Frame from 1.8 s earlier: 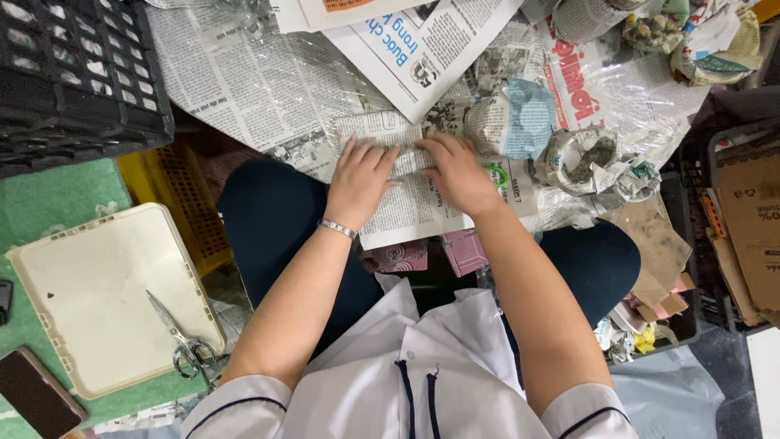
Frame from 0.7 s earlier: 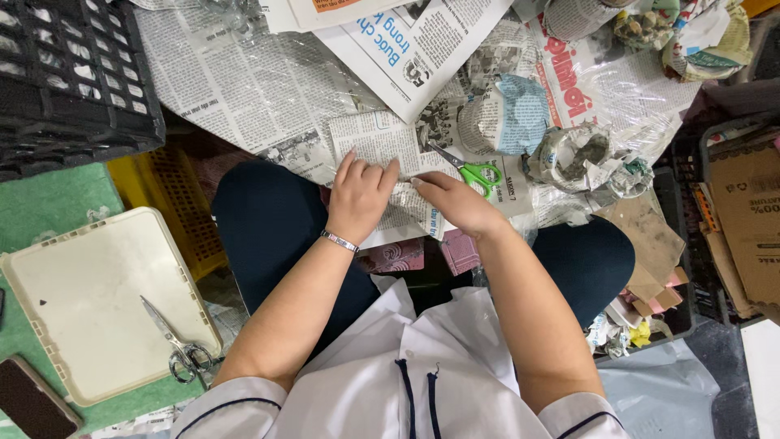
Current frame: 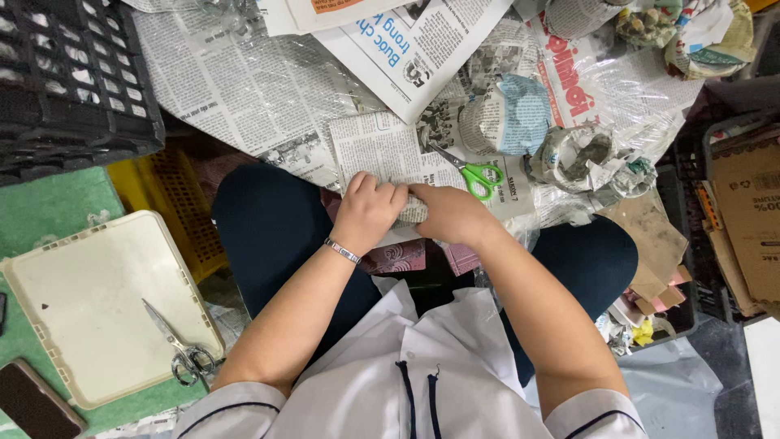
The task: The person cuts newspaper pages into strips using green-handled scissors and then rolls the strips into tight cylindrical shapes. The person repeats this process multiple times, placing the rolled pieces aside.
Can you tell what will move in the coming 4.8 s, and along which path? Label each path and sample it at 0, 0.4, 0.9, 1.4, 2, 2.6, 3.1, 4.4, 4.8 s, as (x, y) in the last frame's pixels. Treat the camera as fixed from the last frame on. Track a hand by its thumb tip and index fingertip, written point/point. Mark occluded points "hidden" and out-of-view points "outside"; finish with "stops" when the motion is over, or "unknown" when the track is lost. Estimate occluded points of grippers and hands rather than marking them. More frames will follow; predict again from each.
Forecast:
small rolled newspaper piece: (407, 211) (407, 208) (405, 208) (412, 207) (409, 240) (400, 238) (400, 239) (399, 225) (399, 236)
left hand: (394, 198)/(401, 186) (387, 199)/(389, 200) (384, 203)/(396, 192) (398, 212)/(403, 193) (395, 280)/(412, 270) (402, 270)/(413, 259) (398, 275)/(412, 264) (406, 256)/(414, 245) (407, 263)/(416, 248)
right hand: (421, 231)/(411, 188) (425, 216)/(419, 186) (424, 216)/(424, 197) (416, 228)/(420, 177) (414, 252)/(405, 218) (418, 213)/(395, 206) (416, 226)/(424, 223) (411, 196)/(413, 197) (399, 208)/(401, 209)

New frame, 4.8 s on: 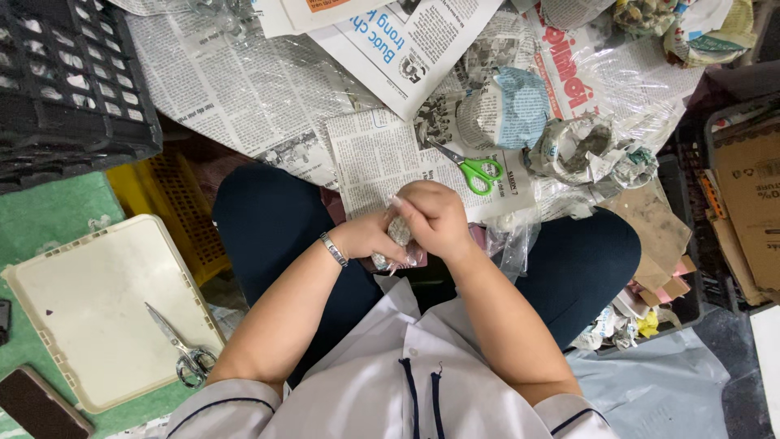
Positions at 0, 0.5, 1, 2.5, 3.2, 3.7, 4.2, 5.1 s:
small rolled newspaper piece: (397, 232) (406, 211) (412, 196) (412, 225) (406, 220) (311, 76) hidden hidden
left hand: (406, 258)/(415, 244) (410, 224)/(413, 192) (398, 198)/(409, 165) (408, 216)/(416, 239) (403, 207)/(417, 216) (330, 92)/(306, 99) (334, 49)/(315, 31) (399, 237)/(419, 197)
right hand: (396, 204)/(399, 205) (419, 169)/(425, 190) (430, 162)/(425, 182) (421, 190)/(415, 190) (417, 193)/(417, 173) (467, 201)/(483, 166) (456, 222)/(463, 191) (468, 194)/(485, 168)

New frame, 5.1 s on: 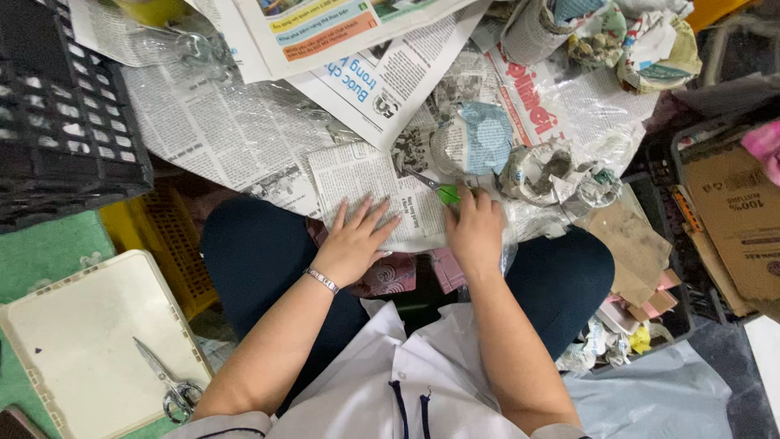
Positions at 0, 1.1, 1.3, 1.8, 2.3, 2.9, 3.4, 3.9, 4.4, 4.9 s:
green-handled scissors: (442, 190) (459, 200) (461, 204) (465, 223) (476, 205) (449, 136) (437, 141) (463, 149) (484, 231) (403, 287)
Sài Gòn newspaper sheet: (396, 201) (403, 189) (406, 185) (409, 188) (406, 194) (397, 200) (380, 211) (384, 283) (363, 228) (350, 200)
left hand: (385, 256)/(401, 216) (371, 232)/(377, 226) (364, 220)/(373, 214) (360, 223)/(368, 214) (363, 240)/(371, 230) (362, 246)/(374, 237) (361, 272)/(370, 258) (277, 277)/(281, 267) (232, 205)/(234, 207) (244, 249)/(243, 258)
right hand: (447, 210)/(461, 185) (465, 219)/(482, 210) (467, 225)/(481, 214) (470, 242)/(480, 231) (475, 223)/(482, 210) (434, 157)/(467, 117) (439, 161)/(465, 119) (446, 155)/(491, 123) (461, 245)/(521, 190) (378, 304)/(413, 253)

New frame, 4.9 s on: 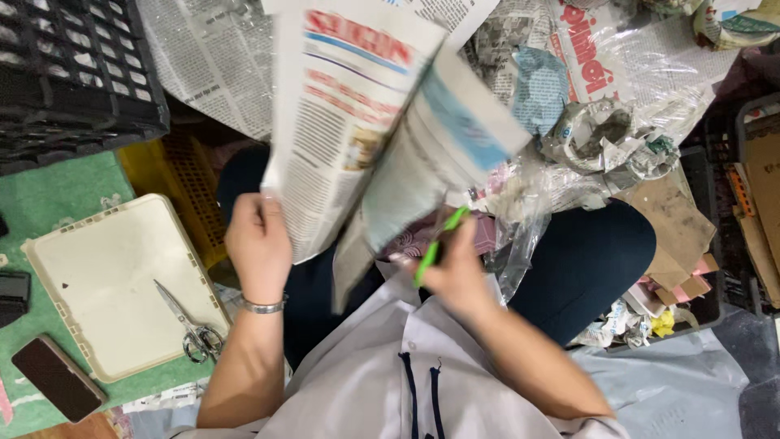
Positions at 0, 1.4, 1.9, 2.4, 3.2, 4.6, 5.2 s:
green-handled scissors: (436, 244) (483, 260) (426, 303) (419, 290) (406, 281) (391, 262) (414, 298)
Sài Gòn newspaper sheet: (384, 146) (343, 173) (354, 172) (342, 169) (331, 184) stops
left hand: (266, 193)/(265, 203) (277, 215)/(284, 204) (270, 219)/(277, 205) (268, 228)/(274, 215) (262, 242)/(267, 230) (267, 249)/(269, 239) (264, 249)/(270, 237)
right hand: (400, 263)/(441, 213) (465, 271)/(501, 247) (420, 329)/(422, 332) (416, 307)/(416, 322) (404, 293)/(409, 316) (388, 268)/(392, 296) (416, 311)/(417, 336)

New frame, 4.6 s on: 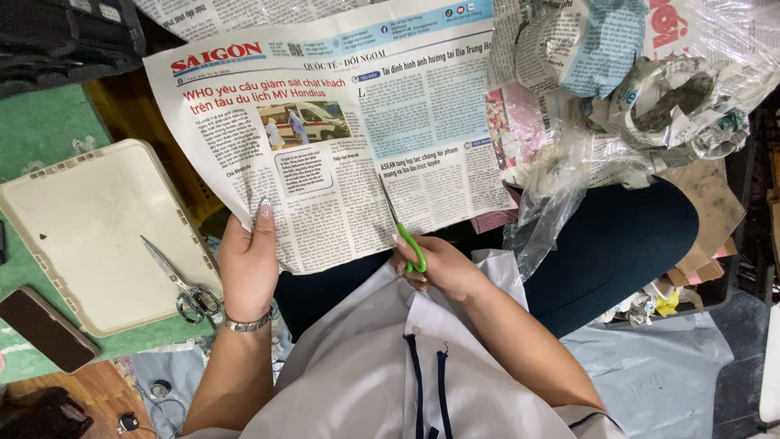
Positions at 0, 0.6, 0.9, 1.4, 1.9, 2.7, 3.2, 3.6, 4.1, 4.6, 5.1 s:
green-handled scissors: (403, 232) (427, 275) (416, 245) (399, 247) (385, 251) (401, 268) (382, 257) (366, 234) (369, 234) (363, 227) (356, 230)
Sài Gòn newspaper sheet: (347, 137) (342, 135) (344, 140) (334, 143) (322, 148) (323, 134) (315, 134) (305, 136) (301, 139) (273, 150) (271, 150)
left hand: (267, 209)/(269, 197) (264, 209)/(270, 196) (261, 211)/(267, 197) (254, 218)/(258, 203) (243, 223)/(250, 211) (351, 258)/(336, 215) (330, 246)/(322, 217) (338, 250)/(331, 223) (339, 245)/(330, 221) (344, 252)/(336, 226) (344, 253)/(337, 228)
right hand: (399, 238)/(401, 268) (430, 290)/(426, 313) (418, 250)/(419, 285) (407, 250)/(414, 285) (388, 256)/(399, 290) (422, 285)/(404, 319) (385, 272)/(388, 301) (367, 245)/(370, 274) (373, 241)/(375, 279) (365, 238)/(373, 266) (357, 243)/(363, 264)

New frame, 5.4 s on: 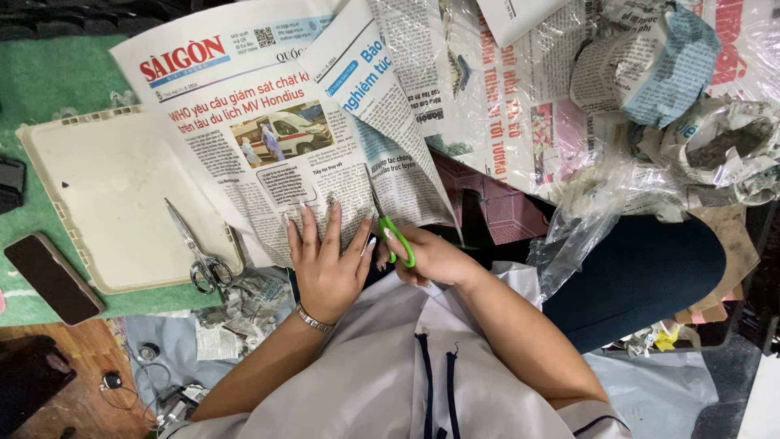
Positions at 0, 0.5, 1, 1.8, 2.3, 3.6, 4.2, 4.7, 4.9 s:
green-handled scissors: (385, 223) (384, 218) (383, 210) (397, 203) (402, 217) (377, 187) (371, 175) (368, 163) (365, 159)
Sài Gòn newspaper sheet: (311, 138) (310, 136) (305, 138) (303, 163) (315, 161) (316, 157) (311, 155) stops
left hand: (369, 247)/(367, 221) (369, 248)/(367, 224) (370, 247)/(369, 221) (376, 262)/(355, 220) (367, 234)/(329, 170) (364, 236)/(325, 173) stops
right hand: (387, 238)/(383, 258) (386, 234)/(387, 253) (380, 223)/(381, 238) (394, 225)/(403, 224) (397, 237)/(409, 239) (374, 204)/(376, 208) (369, 190)/(368, 196) (368, 182)/(377, 191) (366, 175)/(376, 185)

